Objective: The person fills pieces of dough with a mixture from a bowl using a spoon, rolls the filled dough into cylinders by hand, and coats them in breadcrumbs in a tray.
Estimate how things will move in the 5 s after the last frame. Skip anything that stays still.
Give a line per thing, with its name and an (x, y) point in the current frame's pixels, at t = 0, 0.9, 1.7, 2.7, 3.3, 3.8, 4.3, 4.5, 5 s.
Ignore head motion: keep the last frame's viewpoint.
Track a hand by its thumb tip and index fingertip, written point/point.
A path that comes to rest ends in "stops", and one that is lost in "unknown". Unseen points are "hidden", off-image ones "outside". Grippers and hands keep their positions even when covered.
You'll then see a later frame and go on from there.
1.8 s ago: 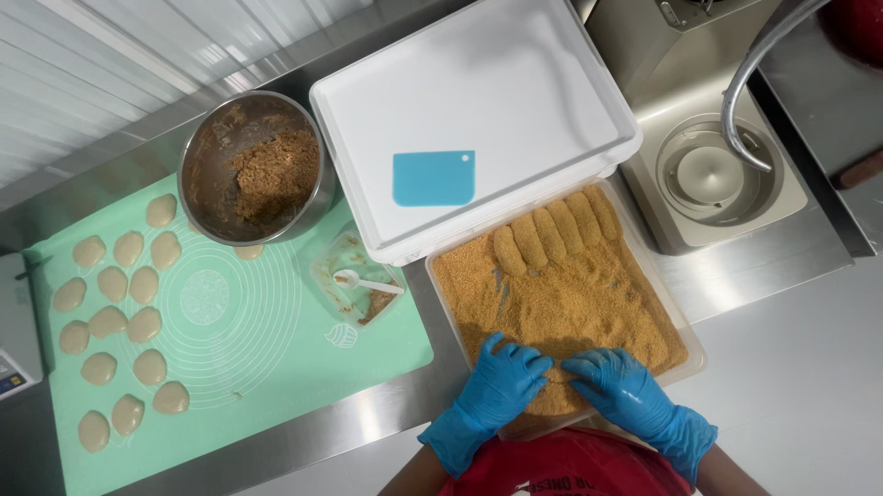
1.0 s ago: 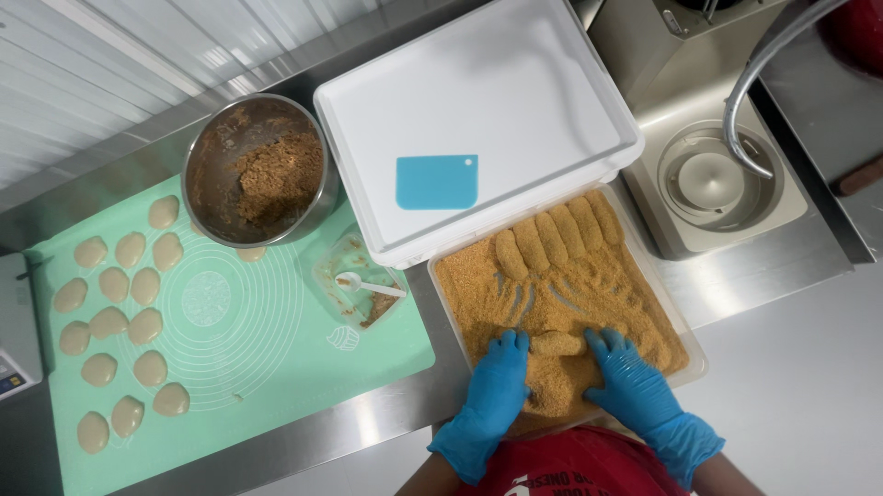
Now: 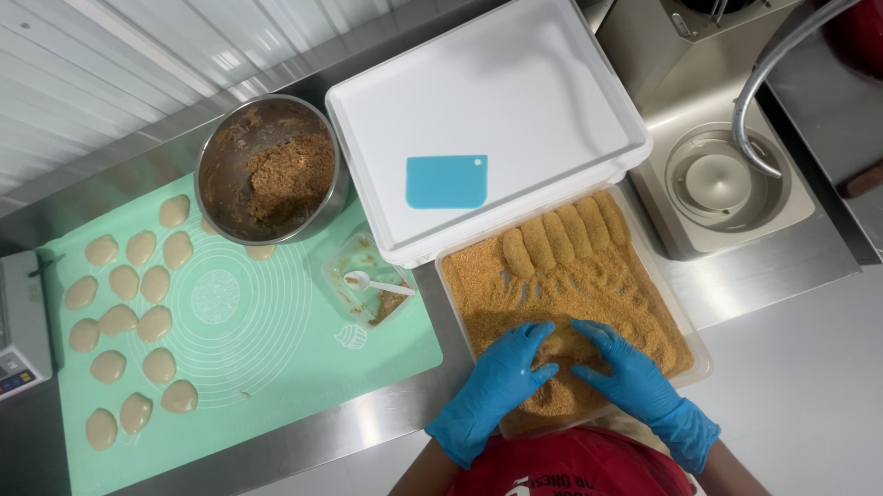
breadcrumb-coated dough roll: (563, 344) (538, 327) (510, 264) (487, 239) stops
pale dough piece: (179, 397) (179, 397) (179, 397) (179, 397) (179, 397) (200, 376) (178, 389) (257, 356) (338, 314)
white plastic spoon: (377, 284) (377, 284) (377, 284) (377, 284) (377, 284) (377, 284) (377, 284) (377, 284) (387, 243)
left hand: (555, 367)/(550, 325) (523, 320)/(526, 308) (505, 268)/(490, 248) (584, 316)/(583, 299) (299, 388)/(304, 378) (215, 426)/(221, 413) (191, 384)/(217, 356) (245, 349)/(273, 326) (324, 296)/(360, 290)
right hand: (572, 373)/(569, 323) (567, 335)/(549, 328) (534, 289)/(518, 285) (621, 327)/(630, 311) (305, 377)/(283, 362) (211, 373)/(207, 367) (194, 391)/(196, 385) (228, 349)/(223, 326) (410, 249)/(410, 247)

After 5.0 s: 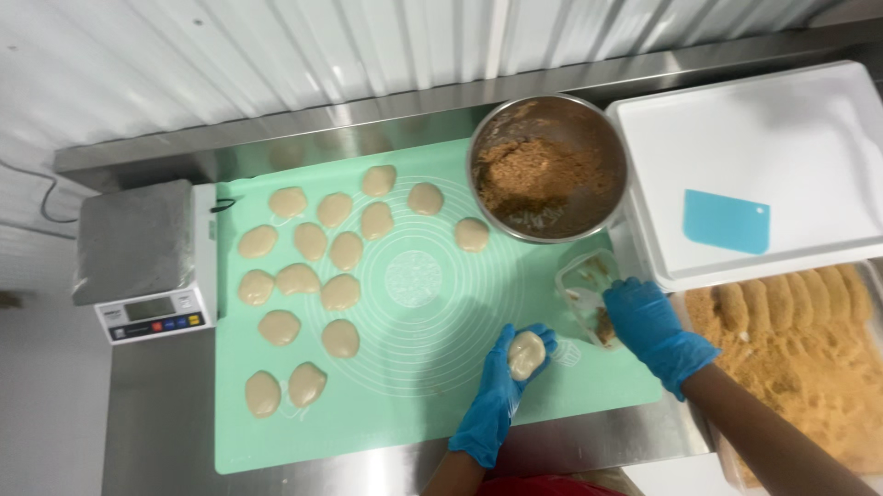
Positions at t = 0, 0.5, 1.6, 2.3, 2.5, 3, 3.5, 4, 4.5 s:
pale dough piece: (526, 355) (583, 385) (578, 385) (528, 376) (518, 369) (524, 358) (515, 358) (520, 350) (523, 341)
white plastic spoon: (596, 296) (632, 323) (643, 342) (587, 364) (632, 332) (607, 319) (620, 324) stops
left hand: (508, 332)/(538, 334) (595, 358)/(606, 382) (583, 353)/(604, 375) (529, 350)/(553, 352) (522, 351)/(540, 348) (532, 352)/(540, 333) (500, 328)/(527, 319) (508, 320)/(527, 304) (490, 322)/(517, 307)
right hand: (616, 308)/(615, 306) (654, 330)/(649, 328) (663, 345)/(649, 342) (619, 380)/(597, 356) (655, 356)/(644, 333) (601, 333)/(597, 315) (532, 355)/(528, 337) (538, 352)/(535, 334) (531, 365)/(540, 327)

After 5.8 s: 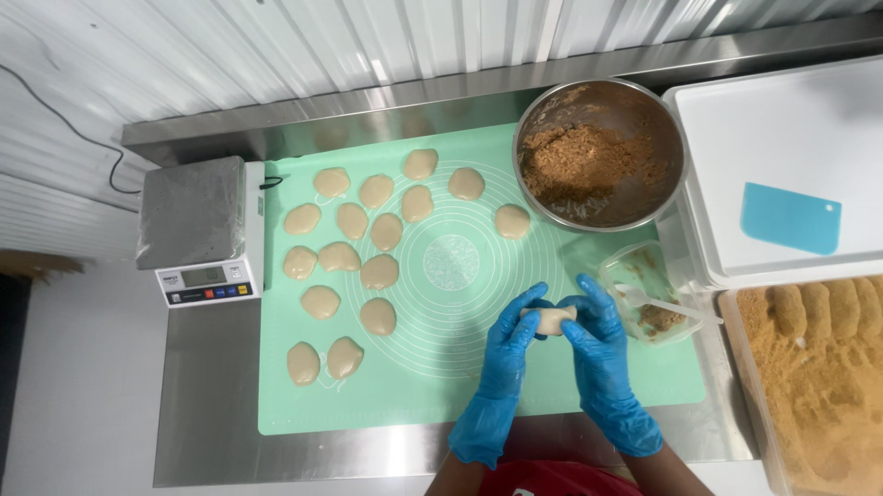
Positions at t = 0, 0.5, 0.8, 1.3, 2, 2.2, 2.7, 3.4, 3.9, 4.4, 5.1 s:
pale dough piece: (549, 320) (530, 315) (524, 322) (515, 350) (511, 337) (509, 329) (508, 316) (503, 291) (504, 288) (524, 314) (550, 323)
left hand: (533, 315)/(541, 289) (514, 318)/(511, 299) (512, 323)/(512, 300) (496, 360)/(501, 344) (498, 350)/(501, 328) (488, 341)/(491, 319) (488, 327)/(497, 305) (481, 306)/(491, 277) (499, 293)/(498, 275) (519, 310)/(526, 306) (545, 321)/(550, 305)
right hand: (566, 327)/(572, 297) (546, 315)/(542, 296) (546, 320)/(543, 304) (537, 359)/(527, 338) (535, 348)/(517, 326) (531, 339)/(517, 314) (534, 328)/(516, 308) (533, 300)/(515, 276) (516, 294)/(514, 277) (540, 300)/(534, 307) (565, 308)/(559, 311)

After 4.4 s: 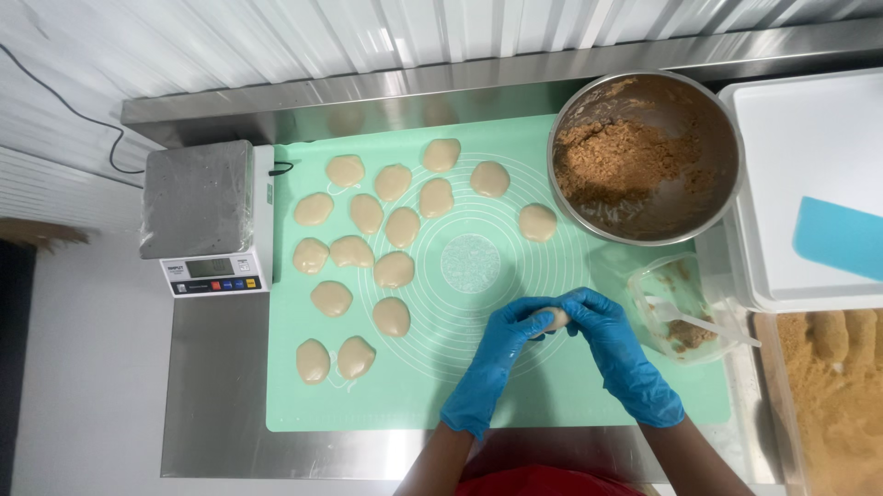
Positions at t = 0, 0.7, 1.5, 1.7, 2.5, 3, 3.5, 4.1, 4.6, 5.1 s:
pale dough piece: (550, 318) (577, 330) (567, 314) (562, 318) (538, 321) (530, 325) (525, 321) (514, 313) (520, 297) (519, 292)
left hand: (546, 315)/(552, 309) (572, 327)/(578, 310) (546, 309)/(560, 287) (537, 311)/(561, 289) (515, 321)/(535, 291) (511, 333)/(509, 304) (516, 334)/(516, 305) (490, 321)/(497, 298) (491, 310)/(508, 289) (499, 313)/(503, 274)
right hand: (569, 305)/(561, 312) (595, 315)/(588, 318) (582, 341)/(589, 320) (586, 348)/(586, 330) (574, 347)/(559, 336) (554, 348)/(562, 312) (537, 335)/(535, 302) (533, 331)/(522, 301) (541, 316)/(527, 288) (540, 311)/(538, 267)

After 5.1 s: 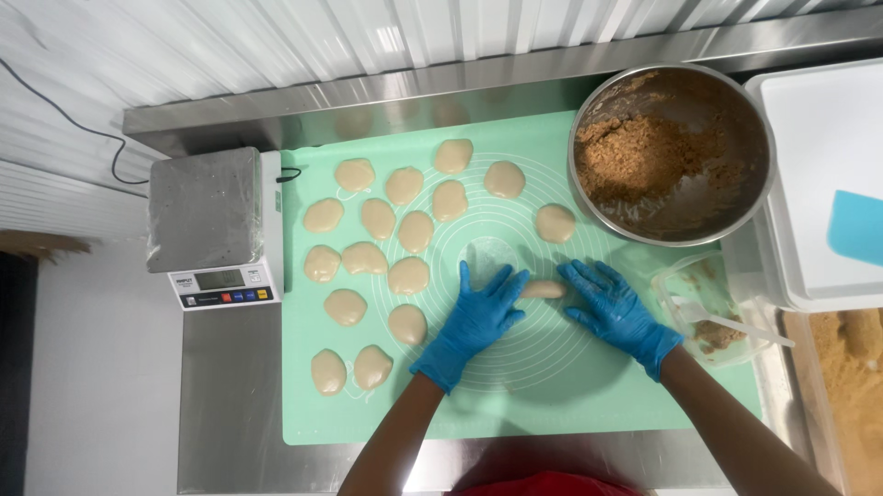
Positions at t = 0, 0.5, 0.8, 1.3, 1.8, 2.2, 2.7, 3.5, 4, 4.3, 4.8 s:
pale dough piece: (542, 289) (544, 293) (620, 360) outside outside outside outside outside outside outside outside
left hand: (521, 311)/(524, 272) (528, 301)/(535, 278) (590, 373)/(596, 342) outside (877, 455)/(878, 440) (879, 449)/outside outside outside outside outside outside
right hand: (565, 309)/(562, 264) (557, 306)/(550, 267) (632, 378)/(618, 342) outside outside outside outside outside outside outside outside/(879, 439)

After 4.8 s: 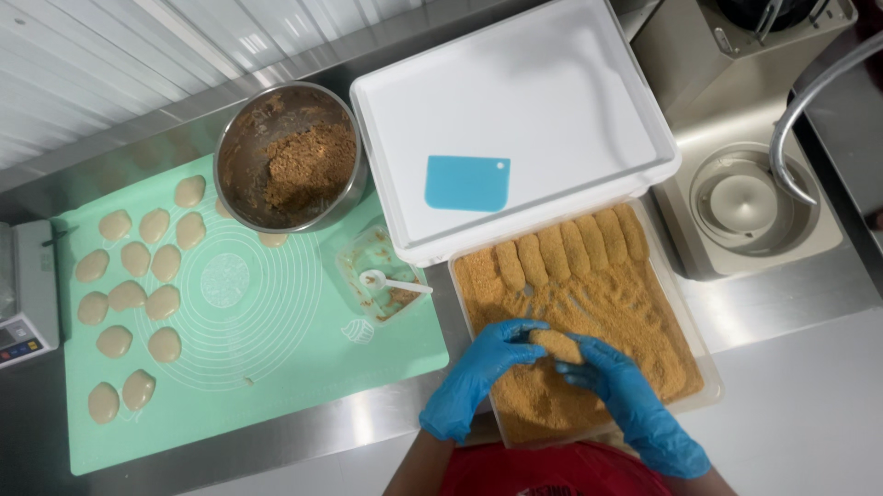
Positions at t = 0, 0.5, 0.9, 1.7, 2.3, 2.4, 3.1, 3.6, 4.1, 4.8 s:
pale dough piece: (556, 344) (502, 269) (500, 263) (480, 249) stops
white plastic spoon: (395, 282) (395, 282) (395, 282) (395, 282) (395, 282) (395, 282) (395, 282) (393, 268) (391, 253) (399, 252)
pale dough piece: (273, 238) (273, 238) (273, 238) (273, 238) (273, 238) (273, 238) (279, 212) (267, 296) (360, 312) (411, 316)
left hand: (543, 351)/(549, 329) (496, 267)/(483, 248) (500, 273)/(482, 252) (583, 325)/(575, 321) (373, 367)/(368, 334) (327, 368)/(326, 344) (246, 340)/(253, 322) (267, 287)/(303, 275) (359, 289)/(389, 293) (417, 286)/(432, 302)
right hand: (588, 350)/(571, 341) (519, 298)/(508, 292) (518, 296)/(511, 290) (616, 329)/(621, 324) (383, 319)/(365, 287) (318, 271)/(299, 243) (306, 210)/(305, 207) (327, 258)/(329, 245) (445, 251)/(436, 246) (447, 257)/(436, 252)

